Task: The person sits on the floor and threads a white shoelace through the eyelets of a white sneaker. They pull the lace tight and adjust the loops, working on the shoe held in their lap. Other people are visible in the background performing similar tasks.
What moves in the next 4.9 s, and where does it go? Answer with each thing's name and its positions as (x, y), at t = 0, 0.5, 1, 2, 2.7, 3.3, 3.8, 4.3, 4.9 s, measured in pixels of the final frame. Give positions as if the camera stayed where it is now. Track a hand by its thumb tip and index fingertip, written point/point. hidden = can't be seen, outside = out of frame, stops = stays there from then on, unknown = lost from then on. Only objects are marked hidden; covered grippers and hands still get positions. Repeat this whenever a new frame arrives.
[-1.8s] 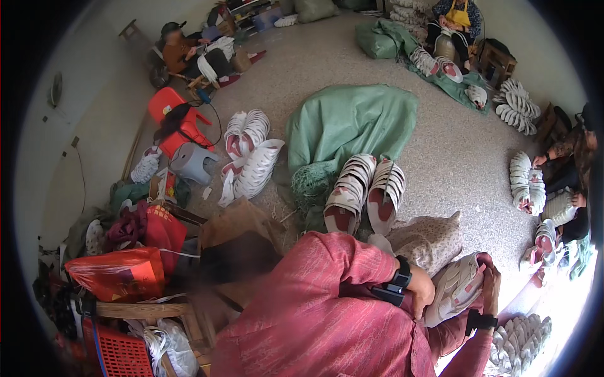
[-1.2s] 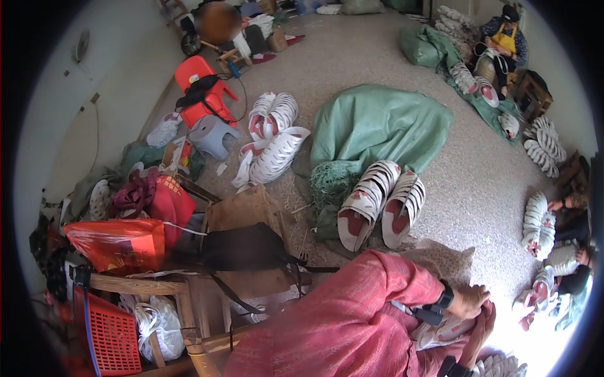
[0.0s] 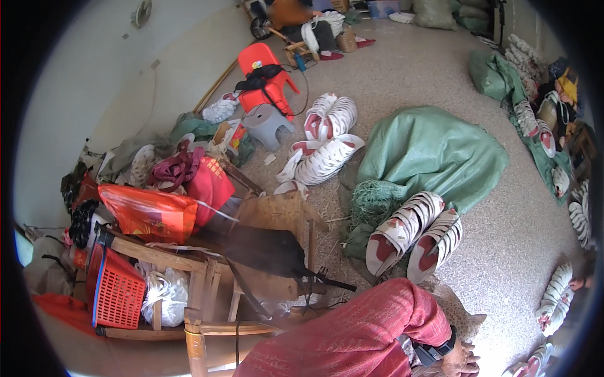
flat white shoelace: hidden hidden hidden hidden hidden (449, 370) (433, 376) outside outside
left hand: (458, 373)/(477, 364) (465, 363)/(478, 365) outside/(458, 375) outside/(456, 374) outside (458, 306)/(436, 310) (401, 178)/(406, 182) (439, 177)/(438, 181) (453, 375)/(468, 365)
right hand: (465, 350)/(476, 340) outside outside outside unknown

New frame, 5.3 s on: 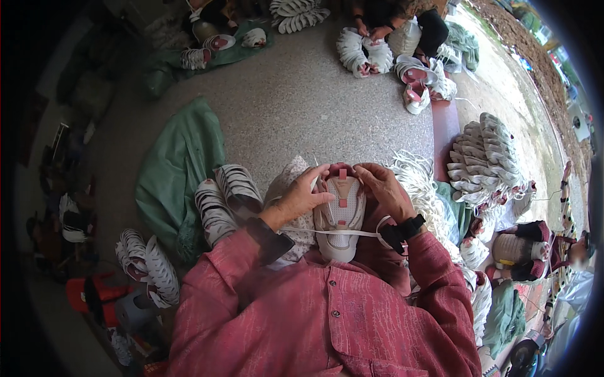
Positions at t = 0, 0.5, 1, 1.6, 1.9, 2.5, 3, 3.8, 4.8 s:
flat white shoelace: (342, 233) (341, 233) (340, 231) (334, 232) (332, 235) (337, 232) (337, 232) (337, 233) (325, 234)
left hand: (332, 195)/(330, 169) (194, 155)/(196, 144) (333, 211)/(335, 218) (335, 217)/(339, 219) (336, 217)/(339, 219) (335, 222)/(340, 220) (334, 222)/(339, 222) (330, 213)/(335, 217) (329, 211)/(333, 211)
right hand: (357, 172)/(354, 172) (491, 202)/(488, 196) (361, 229)/(361, 226) (351, 232)/(354, 230) (350, 237)/(344, 227) (353, 234)/(354, 228) (353, 235)/(356, 231) (354, 231)/(350, 223) (353, 229)/(352, 223)

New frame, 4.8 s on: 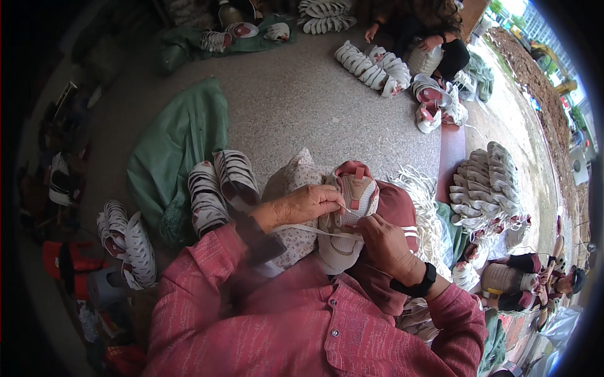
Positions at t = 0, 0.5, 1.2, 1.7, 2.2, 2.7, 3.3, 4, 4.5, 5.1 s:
white sneaker with pink lining: (346, 217) (347, 217) (337, 212) (325, 210) (329, 211) (329, 211) (329, 211) (329, 211) (336, 215) (334, 215)
flat white shoelace: (330, 234) (330, 234) (412, 231) (299, 214) (381, 237) (391, 241) (352, 224) (339, 221) (360, 229) (356, 230)
left hand: (340, 209)/(344, 210) (336, 209)/(341, 209) (335, 226)/(333, 223) (189, 193)/(185, 191) (337, 230)/(323, 228) (297, 205)/(294, 217) (135, 203)/(142, 195) (115, 213)/(127, 205) (352, 224)/(360, 215) (352, 227)/(360, 219)
right hand: (362, 233)/(362, 226) (356, 231)/(353, 222) (350, 237)/(349, 218) (351, 228)/(350, 213) (441, 253)/(441, 255) (513, 288)/(519, 277) (481, 260)/(482, 254) (480, 258)/(479, 252) (373, 229)/(376, 228) (362, 232)/(363, 235)

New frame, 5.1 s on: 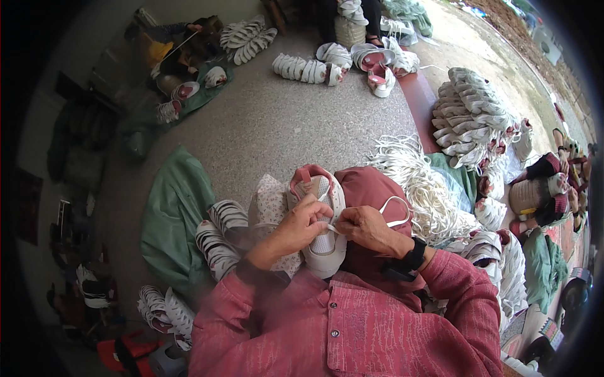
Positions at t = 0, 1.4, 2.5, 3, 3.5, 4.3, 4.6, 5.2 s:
flat white shoelace: (332, 227) (298, 231) (309, 232) (320, 235) (321, 235) (301, 230) (302, 233) (319, 228)
left hand: (326, 226)/(331, 216) (324, 219)/(324, 216) (323, 220)/(328, 217) (330, 216)/(331, 219) (328, 218)/(325, 218) (270, 244)/(275, 232) (313, 275)/(327, 254) (308, 253)/(314, 240)
right hand: (338, 226)/(344, 228) (323, 224)/(331, 215) (335, 230)/(330, 214) (338, 230)/(333, 216) (338, 232)/(333, 217) (336, 220)/(330, 211) (343, 232)/(352, 224) (349, 225)/(347, 229)

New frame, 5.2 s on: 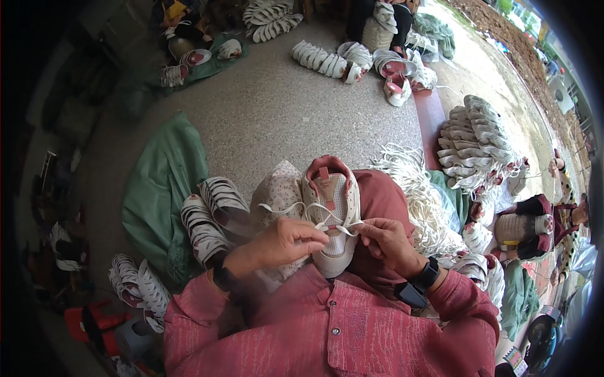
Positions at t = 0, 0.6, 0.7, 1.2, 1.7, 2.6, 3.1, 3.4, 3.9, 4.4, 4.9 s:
flat white shoelace: (332, 224) (343, 228) (344, 228) (310, 206) (279, 232) (327, 227) (321, 231) (315, 235) stops
left hand: (318, 250)/(327, 236) (332, 225)/(323, 211) (331, 226)/(318, 213) (267, 161)/(268, 160) (121, 232)/(122, 220) (314, 227)/(308, 226) (318, 227)/(314, 224) (316, 230)/(327, 213) (316, 230)/(318, 218) (313, 229)/(314, 220) (316, 227)/(309, 220)
right hand: (362, 226)/(357, 229) (373, 211)/(368, 201) (362, 201)/(363, 182) (338, 213)/(332, 190) (334, 242)/(329, 231) (357, 240)/(355, 224) (327, 241)/(330, 226) (331, 240)/(331, 225) (334, 239)/(335, 226) (328, 220)/(326, 221) (325, 221)/(322, 223)

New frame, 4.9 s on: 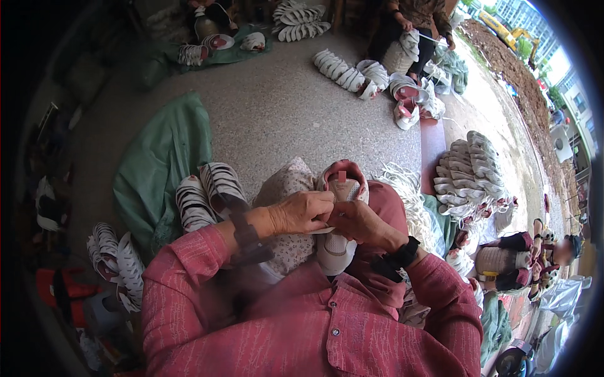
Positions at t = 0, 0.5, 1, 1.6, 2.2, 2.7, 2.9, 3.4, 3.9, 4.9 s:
flat white shoelace: (323, 231) (358, 227) (354, 225) (352, 218) (362, 230) (357, 229) (359, 228) (356, 228) (371, 281) (488, 214)
left hand: (327, 225)/(322, 216) (328, 232)/(334, 219) (322, 231)/(327, 222) (324, 235)/(320, 226) (340, 216)/(344, 200) (350, 177)/(350, 159) (350, 183)/(353, 166) (334, 194)/(338, 173) (369, 258)/(368, 252) unknown
right hand: (335, 220)/(332, 222) (389, 168)/(367, 176) (373, 178)/(361, 177) (454, 167)/(449, 163) (527, 222)/(528, 217) (355, 194)/(362, 188) (366, 195)/(364, 189) (373, 217)/(369, 218) (394, 310)/(385, 302) (522, 106)/(491, 109)

